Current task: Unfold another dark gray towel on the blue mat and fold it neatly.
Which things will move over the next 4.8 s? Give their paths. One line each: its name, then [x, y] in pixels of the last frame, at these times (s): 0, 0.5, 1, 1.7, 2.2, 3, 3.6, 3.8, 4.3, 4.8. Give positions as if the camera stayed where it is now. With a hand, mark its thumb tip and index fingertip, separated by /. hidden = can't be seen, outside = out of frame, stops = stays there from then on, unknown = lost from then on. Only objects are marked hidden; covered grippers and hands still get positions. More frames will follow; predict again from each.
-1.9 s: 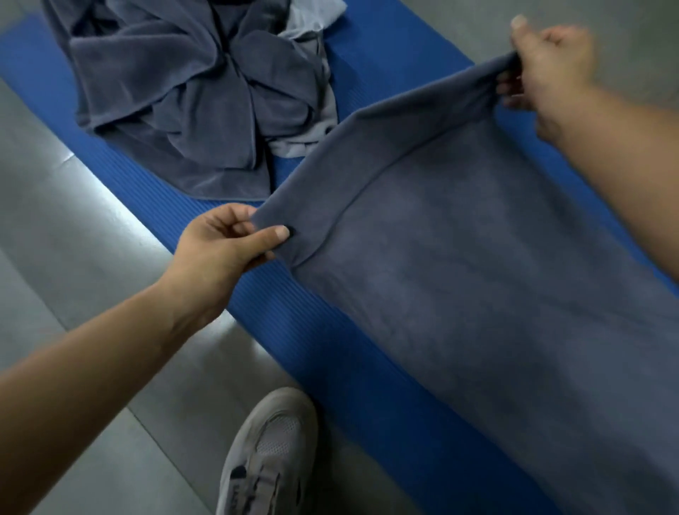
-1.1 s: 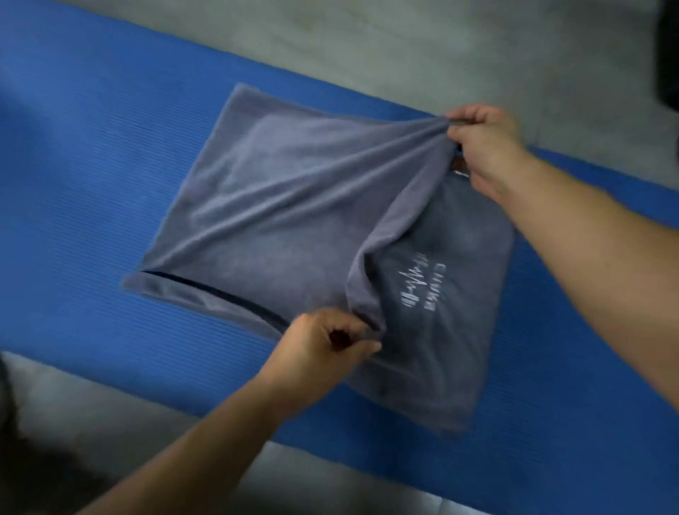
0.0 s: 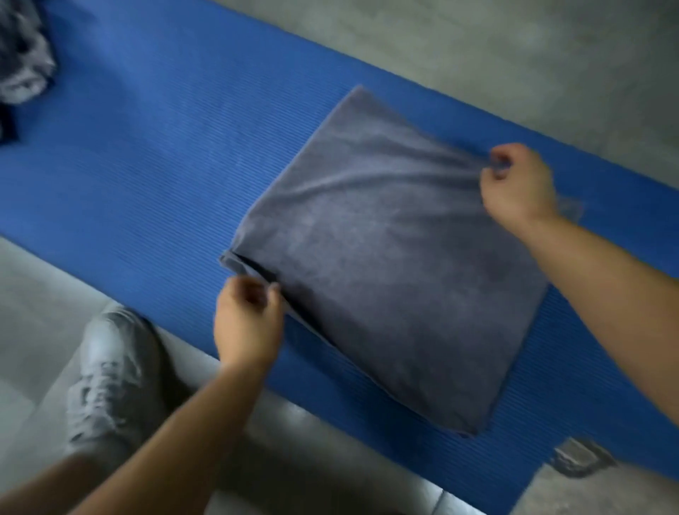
dark gray towel with white logo: [393, 260] [375, 261] [357, 241] [293, 218] [289, 224] [371, 245] [365, 254] [364, 252] [332, 237] [286, 203]
left hand: [274, 283]/[265, 290] [229, 263]/[227, 270] [197, 249]/[212, 251] [144, 251]/[148, 257] [209, 259]/[196, 262] [386, 392]/[375, 383] [278, 289]/[263, 295] [275, 299]/[263, 310] [236, 289]/[234, 298] [241, 296]/[234, 294]
right hand: [489, 172]/[493, 154] [346, 89]/[359, 100] [348, 57]/[355, 70] [281, 41]/[283, 31] [267, 41]/[274, 44] [483, 171]/[466, 159] [374, 137]/[377, 124] [365, 124]/[376, 112] [341, 94]/[340, 86] [354, 59]/[354, 58]

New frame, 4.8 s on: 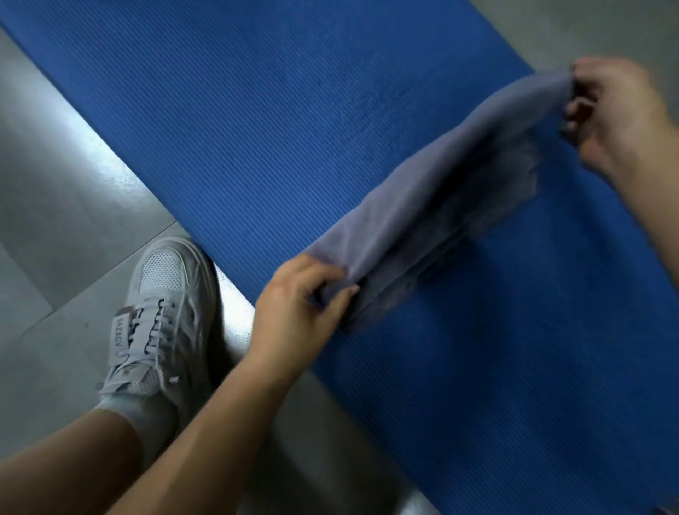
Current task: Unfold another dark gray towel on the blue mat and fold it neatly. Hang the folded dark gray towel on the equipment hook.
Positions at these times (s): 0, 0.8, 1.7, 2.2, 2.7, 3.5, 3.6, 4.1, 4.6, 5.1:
dark gray towel with white logo: [435, 202] [430, 224] [415, 228] [430, 221] [434, 215] [452, 229] [463, 222] hidden hidden hidden
left hand: [349, 284]/[341, 278] [357, 259]/[330, 239] [399, 298]/[381, 247] [391, 311]/[364, 261] [392, 291]/[371, 241] [458, 216]/[439, 210] [483, 204]/[472, 196] unknown
right hand: [574, 71]/[573, 70] [497, 132]/[506, 114] [420, 222]/[423, 174] [460, 193]/[481, 142] [473, 162]/[494, 119] [459, 253]/[469, 243] [480, 238]/[471, 250] unknown

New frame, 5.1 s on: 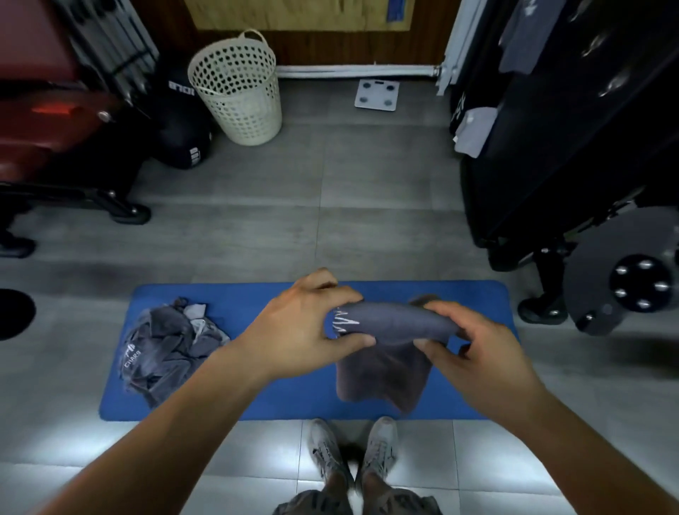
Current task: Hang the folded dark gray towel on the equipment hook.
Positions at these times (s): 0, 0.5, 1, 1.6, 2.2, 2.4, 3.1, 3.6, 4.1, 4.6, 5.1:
dark gray towel with white logo: [387, 345] [466, 271] [461, 113] [515, 16] [525, 18] [530, 29] [546, 47] [550, 52] [552, 48] [554, 49] [549, 52]
left hand: [370, 336]/[362, 306] [359, 228]/[351, 212] [396, 75]/[390, 79] outside outside outside/[562, 0] [578, 7]/[568, 13] [572, 13]/[568, 10] [563, 11]/[572, 16] [567, 10]/[569, 21] [561, 5]/[571, 9]
right hand: [422, 341]/[417, 320] [506, 264]/[503, 244] [478, 93]/[480, 71] outside outside outside [574, 13]/[580, 10] [560, 21]/[571, 28] [560, 19]/[574, 20] [563, 18]/[572, 20] [548, 37]/[559, 38]

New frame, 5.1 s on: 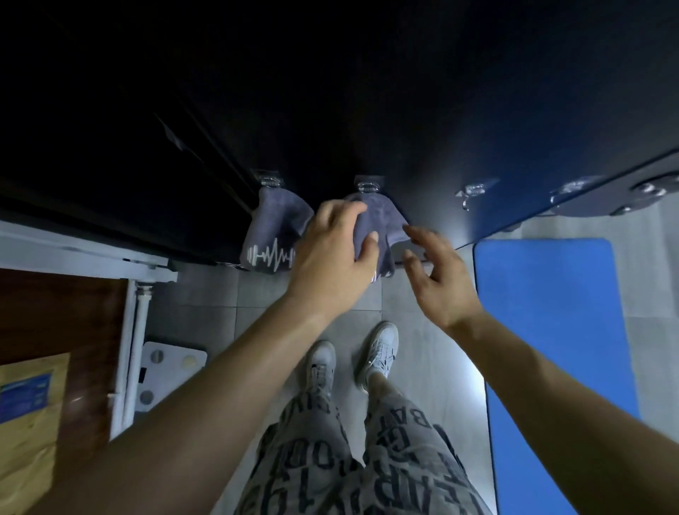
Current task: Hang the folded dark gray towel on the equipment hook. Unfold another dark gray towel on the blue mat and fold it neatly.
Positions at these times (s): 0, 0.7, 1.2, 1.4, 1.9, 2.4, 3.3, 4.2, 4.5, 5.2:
left hand: [371, 234]/[360, 207] [576, 418]/[569, 388] outside outside outside outside outside outside outside outside
right hand: [408, 254]/[403, 230] outside/[566, 511] outside outside outside outside outside outside outside outside

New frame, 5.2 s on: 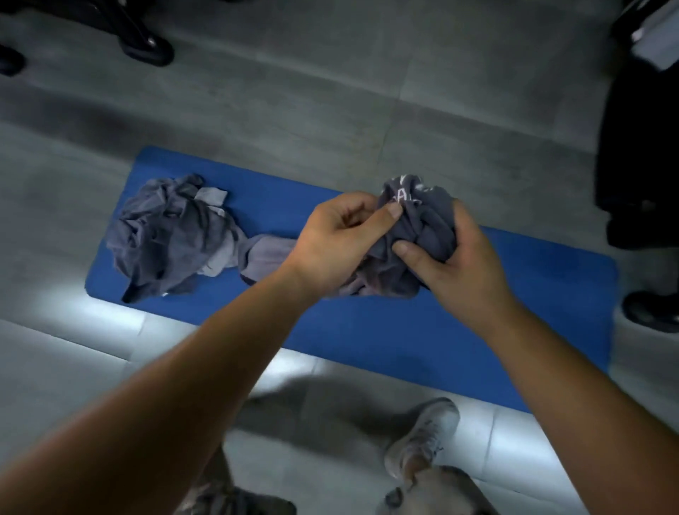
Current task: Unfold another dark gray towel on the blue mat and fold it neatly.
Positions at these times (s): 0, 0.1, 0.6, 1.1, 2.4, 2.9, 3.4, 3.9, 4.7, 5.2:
dark gray towel with white logo: [398, 244] [457, 264] [423, 292] [395, 301] [385, 304] [365, 286] [358, 283] [359, 285] [327, 284] [325, 286]
left hand: [391, 211]/[383, 237] [451, 233]/[442, 254] [436, 299]/[429, 305] [340, 300]/[322, 293] [339, 305]/[339, 307] [332, 304]/[329, 300] [315, 317]/[312, 313] [312, 298]/[304, 303] [255, 316]/[257, 317] [321, 293]/[321, 299]
right hand: [393, 243]/[412, 200] [463, 258]/[490, 218] [466, 323]/[474, 309] [380, 279]/[383, 278] [339, 243]/[337, 243] [346, 206]/[345, 211] [345, 201]/[344, 207] [338, 220]/[338, 226] [312, 204]/[314, 201] [354, 253]/[356, 254]

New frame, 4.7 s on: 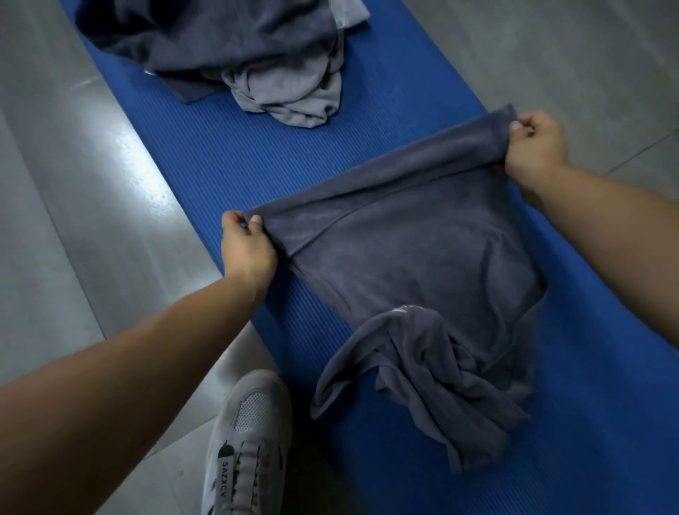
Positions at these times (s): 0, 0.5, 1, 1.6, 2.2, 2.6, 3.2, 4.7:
dark gray towel with white logo: [419, 271] [413, 272] [463, 294] [537, 404] [548, 425] [575, 461] [645, 505] [608, 493]
left hand: [250, 214]/[253, 222] [397, 277]/[383, 288] [527, 412]/[519, 414] [584, 454]/[570, 427] [583, 430]/[590, 429] [621, 507]/[606, 467] outside outside
right hand: [509, 121]/[506, 126] [493, 265]/[493, 269] [525, 376]/[488, 407] outside [619, 492]/[623, 483] outside outside outside

